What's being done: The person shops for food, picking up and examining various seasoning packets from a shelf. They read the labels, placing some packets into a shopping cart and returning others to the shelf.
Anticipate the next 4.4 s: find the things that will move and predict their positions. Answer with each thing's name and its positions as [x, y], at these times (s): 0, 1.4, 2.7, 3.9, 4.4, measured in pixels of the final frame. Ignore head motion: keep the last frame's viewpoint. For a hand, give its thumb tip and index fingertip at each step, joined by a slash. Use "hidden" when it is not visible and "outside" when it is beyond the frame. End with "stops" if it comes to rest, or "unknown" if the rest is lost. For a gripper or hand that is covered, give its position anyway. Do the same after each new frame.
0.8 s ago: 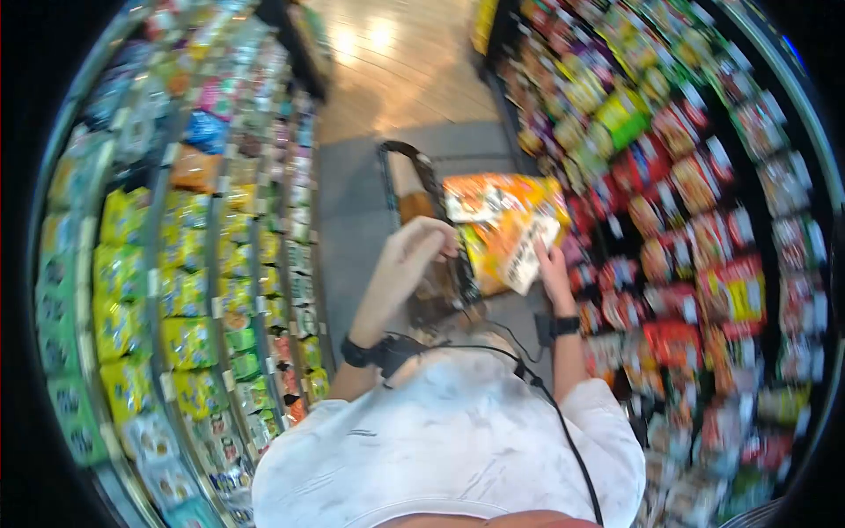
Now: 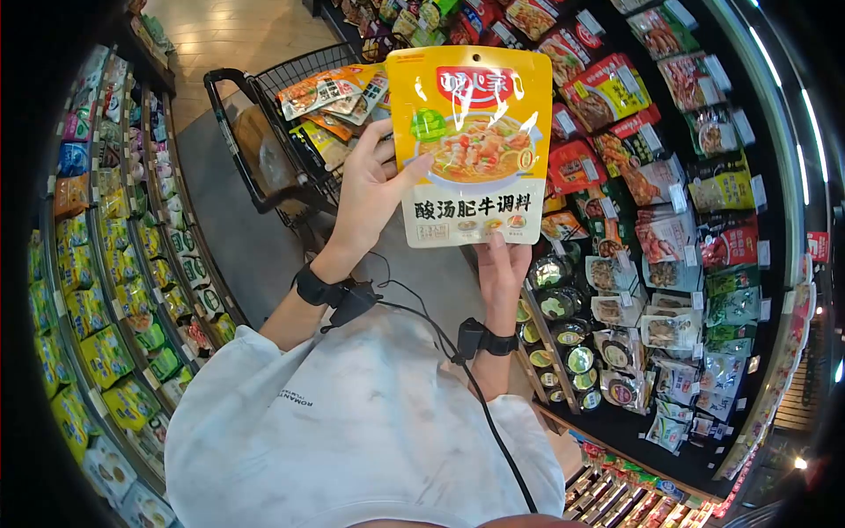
yellow sour soup beef seasoning packet: [470, 145] [535, 208] [523, 217] [545, 209] [538, 199]
left hand: [429, 158]/[415, 125] [531, 214]/[529, 209] [507, 214]/[503, 209] [489, 197]/[483, 185] [439, 209]/[430, 199]
right hand: [495, 235]/[510, 208] [533, 218]/[530, 212] [528, 225]/[526, 225] [539, 223]/[541, 221] [537, 217]/[543, 216]

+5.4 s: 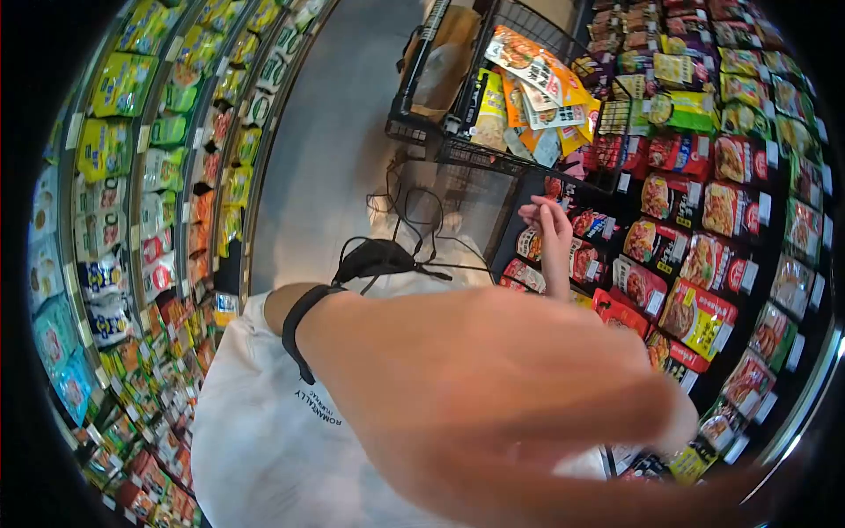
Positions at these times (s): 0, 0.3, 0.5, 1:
left hand: [604, 398]/[657, 366] [695, 307]/[730, 278] [701, 278]/[731, 255] [618, 132]/[606, 91]
right hand: [547, 205]/[533, 199] [546, 147]/[532, 144] [532, 87]/[519, 89] [468, 118]/[477, 112]

